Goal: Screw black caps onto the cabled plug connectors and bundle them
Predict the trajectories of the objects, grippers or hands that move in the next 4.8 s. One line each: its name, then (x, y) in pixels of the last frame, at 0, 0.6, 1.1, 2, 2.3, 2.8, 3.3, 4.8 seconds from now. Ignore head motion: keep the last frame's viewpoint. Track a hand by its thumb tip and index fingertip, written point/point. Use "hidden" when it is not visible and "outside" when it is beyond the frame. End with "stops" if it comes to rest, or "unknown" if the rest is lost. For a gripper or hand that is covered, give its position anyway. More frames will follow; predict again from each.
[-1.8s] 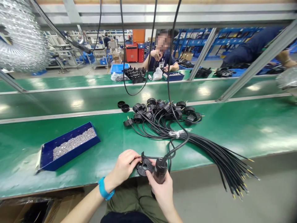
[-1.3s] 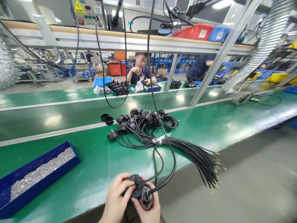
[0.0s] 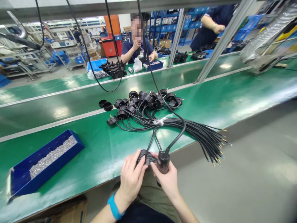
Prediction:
black electric screwdriver: (163, 164) (213, 164) (170, 142) (172, 144) (172, 143) (172, 144) (170, 146) (168, 147)
left hand: (144, 166)/(145, 158) (150, 164)/(151, 155) (153, 162)/(152, 156) (79, 135)/(81, 137) (77, 141)/(76, 145) (72, 140)/(74, 143) (89, 151)/(91, 148) (148, 162)/(150, 164)
right hand: (152, 162)/(154, 154) (181, 153)/(184, 143) (153, 140)/(156, 136) (151, 141)/(155, 135) (152, 140)/(155, 135) (153, 141)/(157, 136) (150, 143)/(154, 137) (146, 147)/(149, 140)

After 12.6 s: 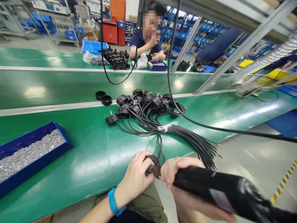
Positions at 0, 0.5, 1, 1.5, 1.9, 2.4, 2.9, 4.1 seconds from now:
black electric screwdriver: (211, 188) outside outside outside outside outside (230, 221) (191, 189)
round black connector with cable: (151, 164) (151, 168) stops
left hand: (152, 170)/(154, 168) (155, 181)/(150, 162) (55, 140)/(47, 143) (43, 136)/(47, 139) (131, 182)/(129, 183) (154, 196)/(155, 198) (151, 181)/(153, 180) (154, 174)/(152, 154)

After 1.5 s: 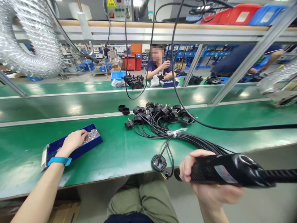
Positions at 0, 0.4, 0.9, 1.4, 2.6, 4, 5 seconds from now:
black electric screwdriver: (218, 171) (217, 168) (215, 177) (200, 171) (179, 158) (222, 173) (212, 164)
left hand: (86, 133)/(87, 136) (142, 169)/(140, 171) (161, 185)/(162, 188) (160, 175)/(161, 174) (163, 172)/(160, 153) (105, 133)/(103, 131) (91, 128)/(90, 130)
right hand: (241, 193)/(194, 156) (268, 197)/(191, 154) (270, 213)/(191, 161) (214, 194)/(178, 156) (188, 174)/(165, 149) (259, 196)/(199, 158) (237, 179)/(194, 153)

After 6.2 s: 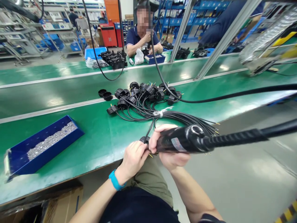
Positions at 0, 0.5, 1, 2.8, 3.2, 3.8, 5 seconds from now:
black electric screwdriver: (179, 141) (172, 140) (161, 133) (156, 142) (155, 136) (144, 134) (142, 129)
round black connector with cable: (145, 142) (145, 142) (143, 144) hidden hidden hidden (141, 148)
left hand: (148, 149)/(148, 151) (148, 149)/(148, 149) (150, 148)/(142, 133) (71, 125)/(69, 131) (98, 138)/(97, 138) (132, 159)/(132, 162) (149, 149)/(146, 139)
right hand: (187, 158)/(157, 131) (183, 159)/(157, 131) (165, 146)/(148, 133) (158, 146)/(146, 141) (164, 132)/(136, 130) (157, 128)/(126, 125) (139, 132)/(135, 125)

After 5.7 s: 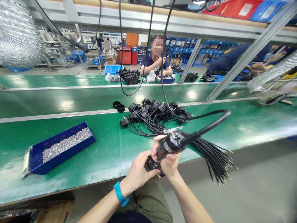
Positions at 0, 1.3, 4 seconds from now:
left hand: (157, 169)/(154, 157) (156, 168)/(152, 149) (121, 113)/(121, 114)

